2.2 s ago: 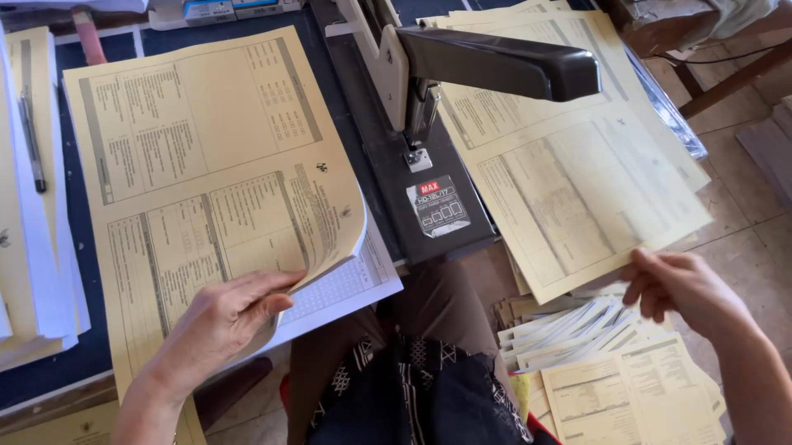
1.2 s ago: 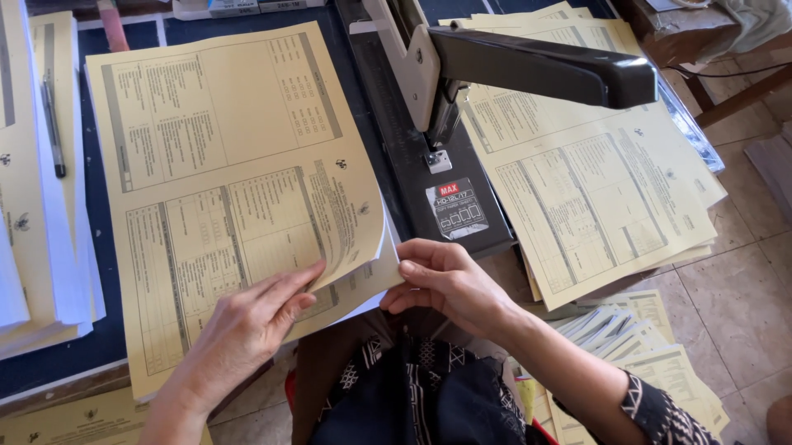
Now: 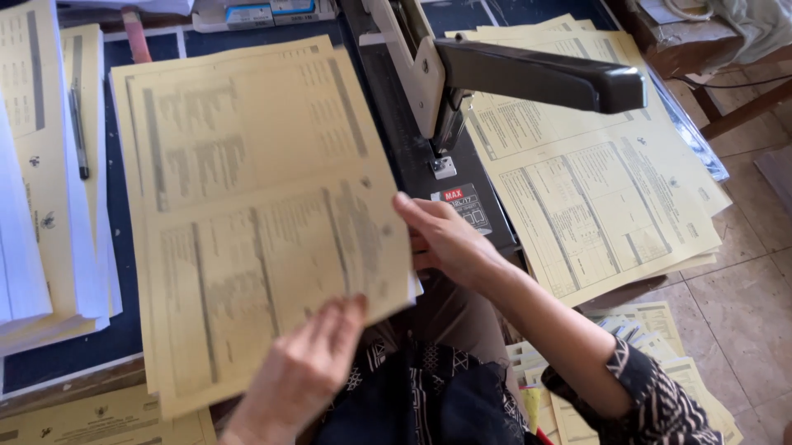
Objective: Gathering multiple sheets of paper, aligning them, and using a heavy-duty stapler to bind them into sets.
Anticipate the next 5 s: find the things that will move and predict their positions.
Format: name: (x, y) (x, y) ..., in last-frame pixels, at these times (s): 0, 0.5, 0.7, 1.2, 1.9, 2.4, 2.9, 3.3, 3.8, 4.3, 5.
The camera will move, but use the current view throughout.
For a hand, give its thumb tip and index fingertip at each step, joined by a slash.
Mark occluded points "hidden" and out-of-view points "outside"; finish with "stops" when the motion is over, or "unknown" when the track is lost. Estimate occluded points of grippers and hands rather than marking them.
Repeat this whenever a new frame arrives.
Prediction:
yellow printed form set: (272, 210) (356, 236) (394, 212) (389, 191) (389, 184) (402, 185) (466, 168) (470, 169) (465, 172) (453, 171) (483, 171)
left hand: (331, 330)/(360, 297) (245, 311)/(185, 252) (302, 255)/(255, 185) (322, 227)/(329, 191) (314, 219)/(283, 157) (323, 220)/(262, 154) (394, 186)/(361, 132) (393, 199)/(372, 142) (397, 188)/(371, 138) (391, 188)/(362, 142) (352, 329)/(345, 253)
right hand: (396, 196)/(381, 224) (473, 255)/(471, 255) (507, 241)/(492, 233) (538, 75)/(528, 55) (466, 176)/(478, 95) (512, 186)/(511, 187) (560, 177)/(569, 168) (604, 65)/(580, 73) (468, 154)/(465, 63) (466, 164)/(458, 93) (509, 303)/(497, 339)

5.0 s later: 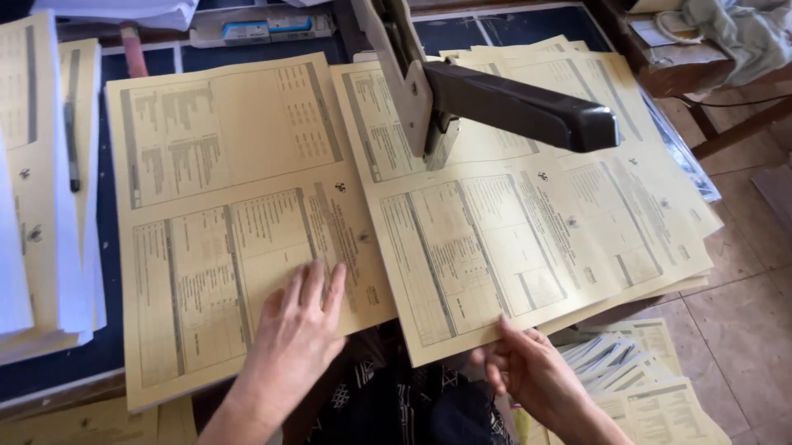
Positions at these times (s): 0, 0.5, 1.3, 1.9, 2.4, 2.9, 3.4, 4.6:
yellow printed form set: (476, 185) (584, 183) (581, 168) stops
yellow printed form set: (241, 204) (243, 203) (238, 200) (239, 198) (229, 200) (232, 198) (234, 198) (365, 217)
left hand: (341, 341)/(336, 264) (305, 309)/(316, 279) (296, 302)/(306, 270) (305, 314)/(317, 289) (329, 233)/(326, 255) (330, 223)/(339, 244) (321, 234)/(320, 256) (280, 254)/(264, 185)
right hand: (501, 320)/(487, 356) (673, 307)/(656, 333) (406, 325)/(400, 348) (366, 224)/(345, 236) (313, 281)/(337, 233) (317, 272)/(336, 241) (369, 262)/(367, 239) (471, 242)/(492, 211)

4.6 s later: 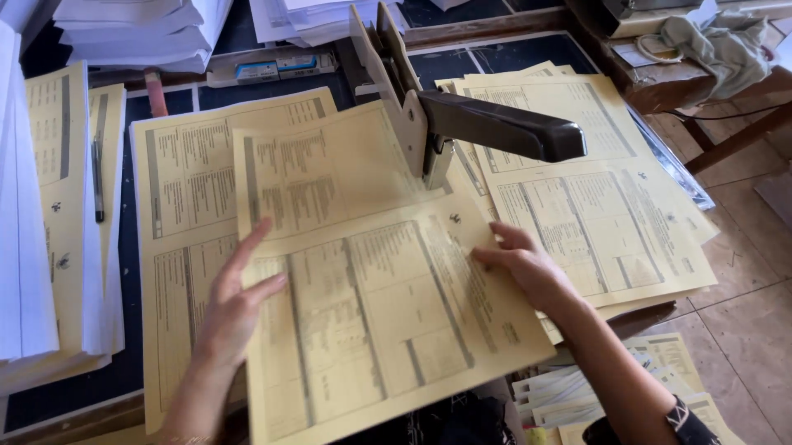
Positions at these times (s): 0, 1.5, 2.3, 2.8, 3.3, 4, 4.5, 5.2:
yellow printed form set: (365, 241) (370, 222) (431, 217) (464, 206) (458, 204) (444, 203) (461, 204) (441, 187)
left hand: (285, 278)/(270, 215) (315, 258)/(306, 209) (354, 244)/(308, 190) (381, 226)/(354, 183) (383, 226)/(359, 178) (377, 217)/(339, 174) (372, 215)/(357, 189) (233, 108)/(240, 80)
right hand: (467, 260)/(486, 230) (450, 214)/(443, 141) (524, 224)/(534, 222) (553, 219)/(561, 200) (502, 47)/(496, 70) (446, 205)/(438, 152) (457, 82)/(440, 80) (386, 70)/(382, 67)

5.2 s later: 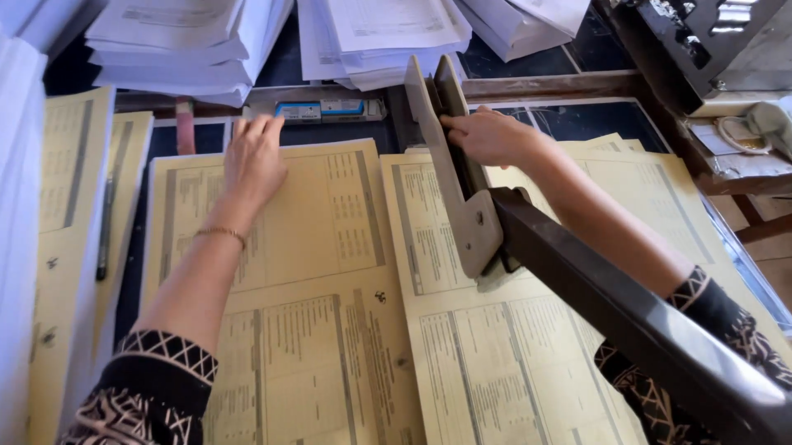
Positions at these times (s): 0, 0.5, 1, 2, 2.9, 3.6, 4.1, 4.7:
small blue staple box: (295, 111) (290, 107) (307, 145) hidden hidden hidden hidden hidden
small blue staple box: (344, 110) (344, 110) (344, 110) (344, 110) (371, 108) (372, 108) (345, 109) (345, 109)
left hand: (270, 152)/(281, 123) (300, 118)/(294, 112) (312, 131)/(301, 118) (352, 154)/(368, 146) (350, 113)/(358, 112) (380, 104)/(356, 107) (332, 95)/(317, 92) (333, 132)/(334, 119)
right hand: (448, 137)/(442, 129) (441, 101)/(430, 79) (441, 104)/(435, 86) (439, 106)/(433, 93) (445, 104)/(439, 88) stops

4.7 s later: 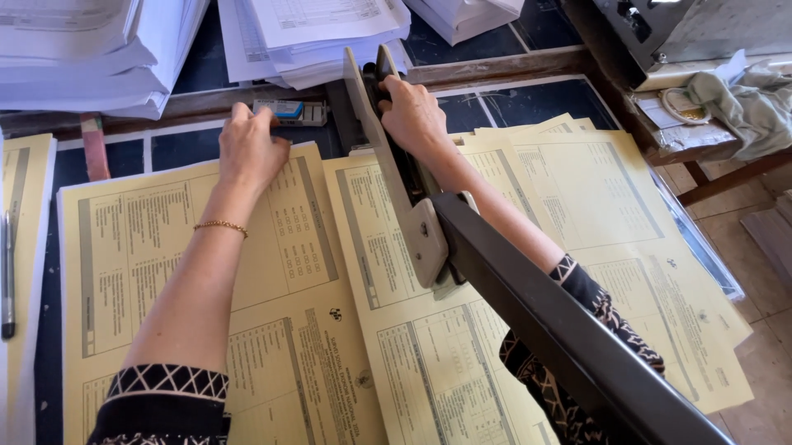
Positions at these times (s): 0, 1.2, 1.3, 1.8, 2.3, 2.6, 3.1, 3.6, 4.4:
heavy-duty stapler with black lever: (449, 235) (458, 240) (463, 248) (465, 259) stops
strip of metal staples: hidden (432, 146) (446, 139) (447, 141) (431, 156) (424, 138) (431, 122) (403, 163) (406, 168)
left hand: (271, 141)/(270, 126) (391, 112)/(403, 95) (389, 112)/(392, 97) (377, 97)/(376, 76) (351, 84)/(367, 39) (352, 87)/(366, 41) (356, 79)/(370, 43) stops
right hand: (387, 104)/(383, 87) (437, 156)/(437, 145) (448, 145)/(450, 138) (446, 147)/(441, 146) (429, 166)/(424, 156) (422, 144)/(423, 157) (422, 128)/(424, 129) (405, 169)/(402, 164) (408, 172)/(399, 164)

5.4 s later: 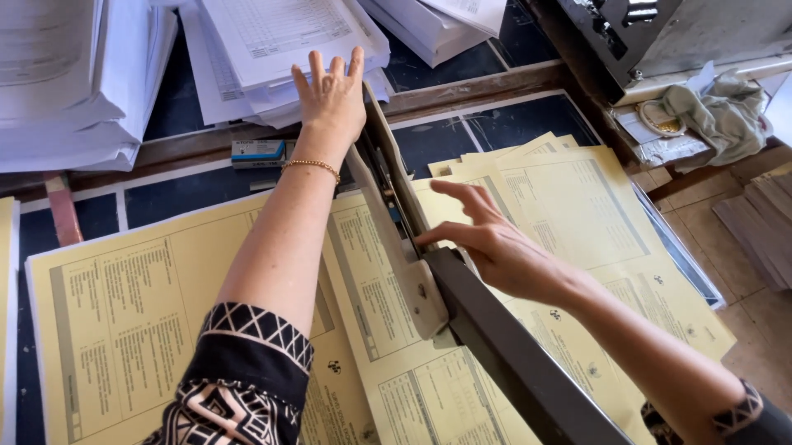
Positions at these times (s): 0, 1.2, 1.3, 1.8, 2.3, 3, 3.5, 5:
yellow printed form set: (452, 358) (499, 394) (492, 393) (485, 377) (464, 380) (474, 381) (525, 425) (632, 400)
stack of yellow and white forms: (161, 377) (161, 377) (161, 377) (161, 377) (161, 377) (161, 377) (161, 377) (186, 377)
heavy-duty stapler with black lever: (445, 294) (441, 290) (441, 290) (441, 290) (444, 312) stops
left hand: (344, 102)/(358, 45) (366, 354)/(337, 296) (389, 374)/(364, 312) (386, 375)/(378, 324) (387, 374)/(367, 317) (387, 376)/(332, 315) outside/(368, 368) outside
right hand: (471, 242)/(423, 250) outside outside outside/(683, 421) outside/(492, 357) outside/(571, 420) outside outside

